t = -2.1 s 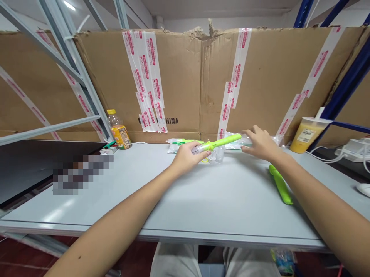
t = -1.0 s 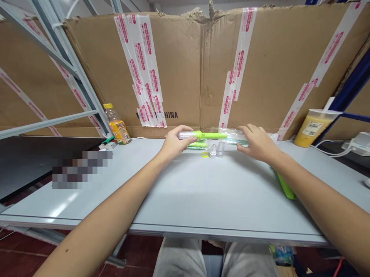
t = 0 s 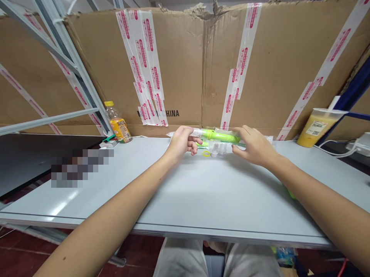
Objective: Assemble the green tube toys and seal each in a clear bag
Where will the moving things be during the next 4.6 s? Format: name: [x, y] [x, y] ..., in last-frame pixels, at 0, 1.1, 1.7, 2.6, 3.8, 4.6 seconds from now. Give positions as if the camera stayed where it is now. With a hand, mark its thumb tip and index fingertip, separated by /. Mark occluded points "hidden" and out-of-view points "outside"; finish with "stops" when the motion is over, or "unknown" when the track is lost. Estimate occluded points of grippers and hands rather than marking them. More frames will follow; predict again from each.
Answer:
green tube toy with clear cap: [216, 135] [223, 139] [225, 145] [226, 145] [227, 144] [226, 149]
clear plastic bag: [237, 139] [235, 142] [235, 146] [235, 145] [234, 146] [232, 150]
left hand: [195, 128]/[191, 132] [201, 135]/[198, 133] [201, 141]/[214, 141] [205, 137]/[199, 132] [206, 134]/[200, 137] [203, 144]/[215, 141]
right hand: [234, 145]/[231, 133] [235, 146]/[231, 135] [233, 151]/[227, 139] [231, 151]/[226, 139] [230, 150]/[228, 142] [229, 154]/[225, 142]

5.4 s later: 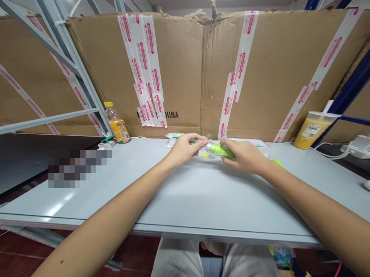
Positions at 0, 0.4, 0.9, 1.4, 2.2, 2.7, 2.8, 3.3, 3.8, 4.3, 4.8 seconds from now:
green tube toy with clear cap: [225, 152] [226, 150] [227, 152] [227, 151] [228, 152] [228, 151] [228, 151] [227, 154] [227, 153] [228, 152] [224, 165]
clear plastic bag: [230, 153] [230, 152] [229, 153] [229, 152] [229, 152] [230, 153] [230, 153] [229, 155] [228, 154] [228, 152] [224, 167]
left hand: [210, 142]/[207, 144] [205, 138]/[202, 136] [209, 139]/[205, 143] [208, 150]/[208, 141] [200, 145]/[200, 137] [208, 144]/[209, 136] [208, 143]/[207, 138] [207, 151]/[209, 144] [210, 151]/[211, 142] [209, 148]/[215, 144] [210, 133]/[207, 135]
right hand: [226, 156]/[221, 148] [225, 155]/[221, 146] [226, 155]/[221, 146] [226, 156]/[222, 147] [223, 156]/[220, 148] [224, 156]/[221, 147] [224, 156]/[221, 147] [224, 159]/[219, 148] [222, 158]/[219, 147] [222, 156]/[220, 146] [205, 147]/[213, 137]

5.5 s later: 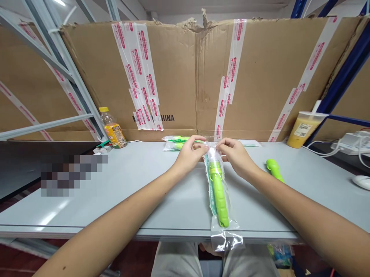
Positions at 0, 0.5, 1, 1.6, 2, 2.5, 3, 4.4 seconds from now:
green tube toy with clear cap: [218, 189] [218, 191] [214, 192] [211, 190] [213, 188] [210, 189] [213, 187] [173, 142]
clear plastic bag: [219, 195] [219, 197] [215, 197] [212, 195] [214, 194] [210, 195] [214, 194] [174, 143]
left hand: [210, 147]/[206, 140] [212, 149]/[209, 151] [208, 149]/[207, 150] [206, 147]/[206, 143] [206, 146]/[206, 147] [204, 149]/[204, 152] [213, 144]/[202, 148] [153, 137]/[153, 138]
right hand: [217, 148]/[219, 150] [217, 149]/[218, 151] [215, 151]/[214, 149] [215, 149]/[217, 147] [216, 148]/[221, 149] [217, 150]/[221, 150] [214, 150]/[221, 147] [228, 137]/[231, 141]

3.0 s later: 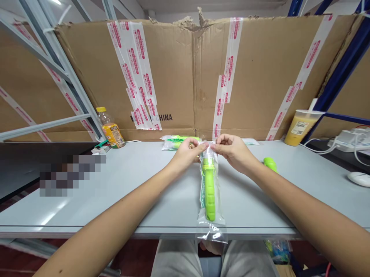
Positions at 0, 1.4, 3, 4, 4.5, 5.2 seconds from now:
green tube toy with clear cap: [209, 185] [171, 142] [170, 153] [180, 154] [184, 153] [171, 152]
clear plastic bag: [210, 192] [171, 143] [171, 154] [180, 155] [184, 154] [170, 153]
small yellow ring: [198, 156] [198, 156] hidden [209, 128] [207, 137] [213, 131]
left hand: [209, 142]/[200, 147] [151, 136]/[151, 138] [157, 156]/[155, 143] [177, 155]/[178, 149] [180, 155]/[179, 149] [208, 156]/[206, 147]
right hand: [211, 148]/[218, 145] [225, 136]/[228, 139] [198, 165]/[196, 162] [209, 140]/[210, 132] [209, 152]/[208, 142] [208, 140]/[213, 135]

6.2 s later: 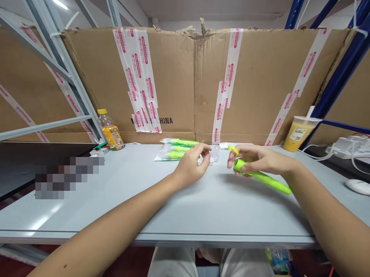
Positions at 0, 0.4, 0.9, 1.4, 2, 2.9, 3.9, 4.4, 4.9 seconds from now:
green tube toy handle: [261, 177] [227, 170] [229, 174] [226, 168] [220, 165] [217, 158] [223, 166] [220, 157] [223, 163]
small yellow ring: [233, 150] [207, 150] [211, 155] [210, 153] [211, 159] [210, 153] [210, 151] [216, 154] [214, 150]
left hand: [208, 156]/[211, 154] [206, 156]/[207, 142] [213, 156]/[211, 158] [210, 150]/[207, 156] [211, 152]/[208, 150] [207, 151]/[201, 149] [200, 155]/[201, 148] [208, 159]/[207, 147] [194, 159]/[200, 146]
right hand: [240, 168]/[231, 160] [217, 166]/[207, 157] [219, 164]/[211, 146] [216, 170]/[208, 150] [212, 172]/[208, 155] [211, 159]/[208, 156] [213, 157]/[211, 152] [211, 161]/[214, 151] [214, 158]/[217, 147]

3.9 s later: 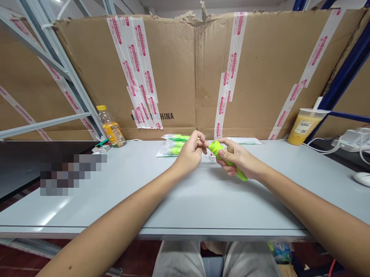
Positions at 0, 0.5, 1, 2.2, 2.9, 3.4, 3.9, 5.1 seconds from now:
green tube toy handle: [228, 160] [224, 152] [228, 158] [231, 159] [231, 163] [239, 157] [240, 151] [236, 163]
small yellow ring: [213, 146] [219, 148] [217, 145] [221, 145] [223, 146] [229, 143] [231, 139] [223, 154]
small clear and red insert: [212, 157] [212, 157] [212, 157] [212, 157] [212, 157] [212, 157] [213, 149] [216, 147]
left hand: [203, 150]/[203, 142] [211, 154]/[210, 142] [197, 155]/[203, 141] [204, 147]/[209, 131] [217, 149]/[213, 139] [211, 148]/[212, 142] [216, 151]/[215, 144] [218, 148]/[211, 137]
right hand: [217, 151]/[214, 147] [214, 156]/[217, 146] [217, 152]/[220, 141] [224, 146]/[221, 148] [225, 143]/[219, 152] [233, 142]/[230, 151] [236, 138]/[229, 144] [224, 160]/[224, 160]

